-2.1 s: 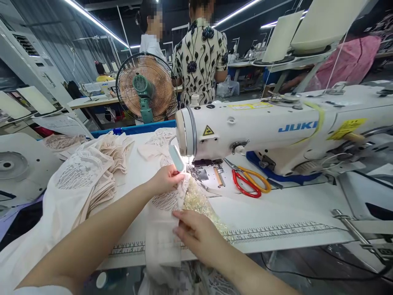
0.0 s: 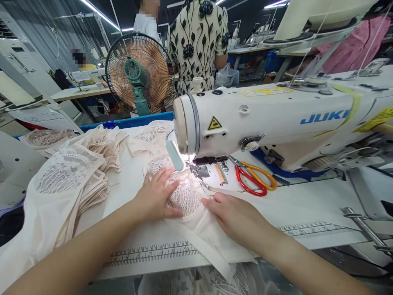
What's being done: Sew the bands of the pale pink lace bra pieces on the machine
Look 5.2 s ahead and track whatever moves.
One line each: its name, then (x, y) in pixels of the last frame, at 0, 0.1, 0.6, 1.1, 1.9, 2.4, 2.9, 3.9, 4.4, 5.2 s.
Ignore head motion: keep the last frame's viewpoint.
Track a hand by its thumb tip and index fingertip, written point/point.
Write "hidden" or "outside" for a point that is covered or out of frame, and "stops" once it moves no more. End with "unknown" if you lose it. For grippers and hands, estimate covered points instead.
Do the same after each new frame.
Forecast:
pale pink lace bra piece: (183, 197) (182, 197) (179, 180) (178, 185) (184, 185) (186, 181) (182, 178) (170, 152) (166, 144) (176, 160)
left hand: (182, 210)/(179, 184) (180, 219)/(177, 181) (172, 191)/(170, 163) (169, 179)/(166, 162) (193, 218)/(190, 186) (188, 203)/(188, 177) (207, 232)/(201, 220) (191, 192)/(198, 189) (186, 180)/(191, 177) outside
right hand: (216, 209)/(203, 205) (216, 210)/(201, 201) (205, 196)/(196, 183) (204, 195)/(197, 182) (209, 232)/(199, 217) (211, 232)/(201, 217) (218, 220)/(212, 216) (202, 200)/(198, 184) (210, 222)/(203, 206) outside

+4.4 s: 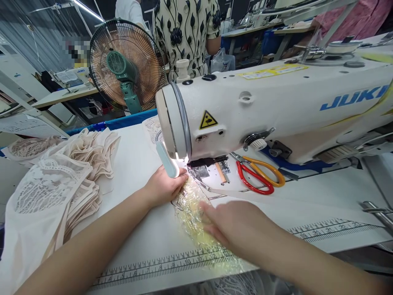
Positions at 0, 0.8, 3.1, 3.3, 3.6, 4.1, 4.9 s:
pale pink lace bra piece: (158, 143) (153, 136) stops
pale pink lace bra piece: hidden outside hidden hidden (168, 266) (167, 293) outside
left hand: (182, 183)/(188, 178) outside unknown
right hand: (212, 230)/(203, 211) outside unknown

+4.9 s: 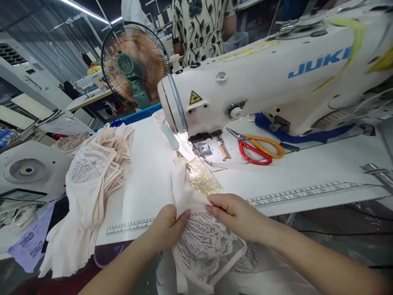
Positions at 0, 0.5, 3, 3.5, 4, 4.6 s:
pale pink lace bra piece: (203, 238) (211, 247) (214, 226) (216, 221) (203, 209) (190, 194)
left hand: (192, 210)/(188, 225) (199, 216)/(204, 226) (197, 172)/(196, 158) (195, 167)/(194, 157) (192, 170)/(191, 161) (196, 168)/(198, 172)
right hand: (208, 207)/(224, 215) (218, 210)/(222, 224) (213, 254)/(205, 236) unknown

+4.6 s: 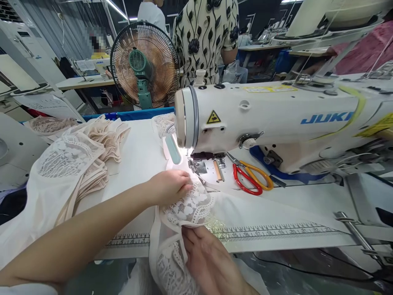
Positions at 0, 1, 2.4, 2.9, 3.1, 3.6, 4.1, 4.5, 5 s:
pale pink lace bra piece: (181, 215) (172, 206) (167, 200) (161, 199) (160, 196) (160, 189) (158, 187) (160, 193) (176, 200)
left hand: (191, 186)/(190, 189) (192, 185)/(190, 174) (191, 212)/(199, 201) (186, 190)/(194, 186) (186, 186)/(193, 181) (182, 175)/(188, 171) (173, 176)/(172, 177) (180, 170)/(171, 180) (178, 183)/(184, 180)
right hand: (207, 240)/(184, 211) (182, 211)/(179, 206) (209, 201)/(200, 203) (211, 201)/(202, 201) (211, 201)/(202, 202) (211, 202)/(202, 202) (211, 204)/(201, 203) (173, 232)/(167, 206) (196, 200)/(189, 189)

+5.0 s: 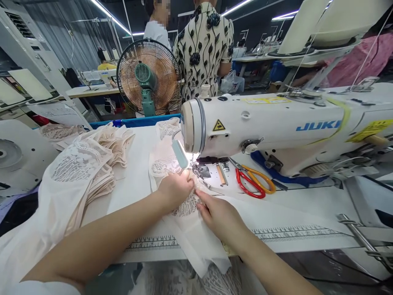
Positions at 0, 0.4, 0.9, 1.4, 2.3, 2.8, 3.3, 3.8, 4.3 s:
pale pink lace bra piece: (183, 203) (186, 203) (188, 203) (189, 200) (185, 189) (184, 181) (186, 187) (190, 184) (189, 186)
left hand: (184, 186)/(189, 184) (185, 186)/(188, 185) (189, 187)/(191, 185) (186, 184)/(188, 188) (186, 202)/(183, 175) (184, 192)/(184, 168) (177, 186)/(183, 177) (190, 208)/(187, 190) (193, 201)/(184, 182)
right hand: (202, 203)/(195, 192) (205, 199)/(198, 191) (207, 197)/(201, 195) (205, 195)/(200, 188) (205, 194)/(200, 184) (203, 194)/(199, 180) (205, 196)/(200, 173) (208, 198)/(202, 176) (207, 197)/(203, 187)

